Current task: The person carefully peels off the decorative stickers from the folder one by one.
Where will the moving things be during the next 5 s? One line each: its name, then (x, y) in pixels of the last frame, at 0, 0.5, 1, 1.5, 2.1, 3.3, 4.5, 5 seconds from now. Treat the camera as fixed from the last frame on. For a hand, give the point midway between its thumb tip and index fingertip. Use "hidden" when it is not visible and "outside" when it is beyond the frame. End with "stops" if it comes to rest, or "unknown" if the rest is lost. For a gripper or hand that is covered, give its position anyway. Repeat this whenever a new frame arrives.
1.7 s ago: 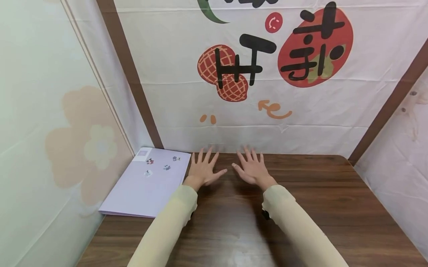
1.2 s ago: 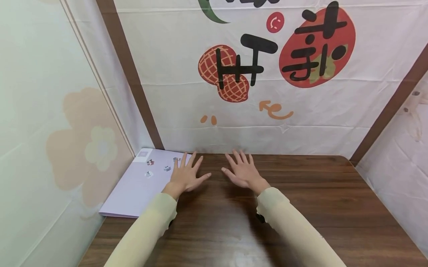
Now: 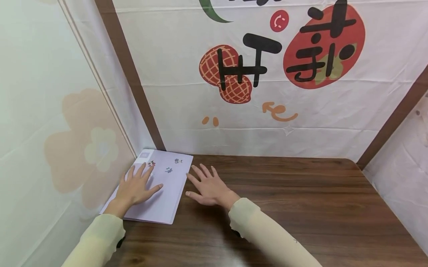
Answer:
lavender folder: (150, 186) (150, 186) (153, 186) (153, 186) (155, 187) (169, 190) (192, 191) (202, 191)
left hand: (149, 175) (135, 181) (132, 186) (133, 188) (133, 191) (148, 198) (169, 203) unknown
right hand: (178, 182) (163, 193) (153, 207) (151, 212) (153, 212) unknown

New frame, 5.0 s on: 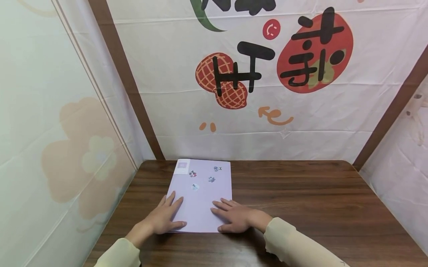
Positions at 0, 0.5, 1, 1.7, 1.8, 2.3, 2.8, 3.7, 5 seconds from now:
lavender folder: (200, 195) (208, 195) (215, 194) (221, 194) (222, 194) (225, 193) (229, 194) (239, 193) (247, 195)
right hand: (206, 219) (214, 218) (221, 217) (227, 216) (228, 216) (232, 215) (235, 216) unknown

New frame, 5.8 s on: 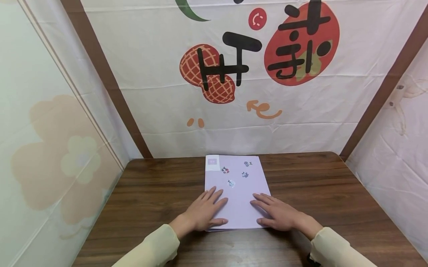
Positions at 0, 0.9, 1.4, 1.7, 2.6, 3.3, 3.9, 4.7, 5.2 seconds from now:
right hand: (245, 210) (244, 210) (243, 208) (240, 201) (222, 174) (216, 170) stops

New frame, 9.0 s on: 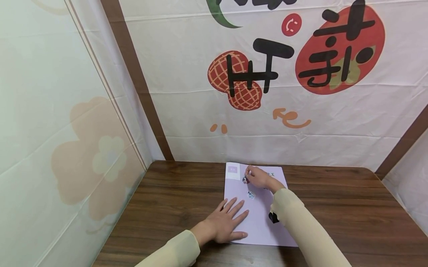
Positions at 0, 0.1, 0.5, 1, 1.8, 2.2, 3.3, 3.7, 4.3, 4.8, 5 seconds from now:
red and white cartoon sticker: (245, 179) (245, 179) (245, 179) (246, 179) (245, 181) (248, 184) (270, 179) (284, 177) (303, 177) stops
right hand: (237, 175) (237, 175) (237, 175) (238, 174) (239, 178) (240, 181) (262, 179) (275, 175) (294, 175) stops

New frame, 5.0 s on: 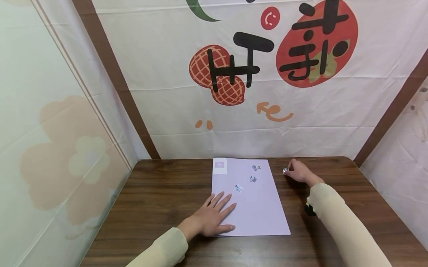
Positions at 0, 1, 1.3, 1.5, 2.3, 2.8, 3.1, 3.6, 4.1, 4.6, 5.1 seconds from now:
right hand: (278, 170) (280, 168) (277, 165) (272, 163) (256, 165) (250, 167) stops

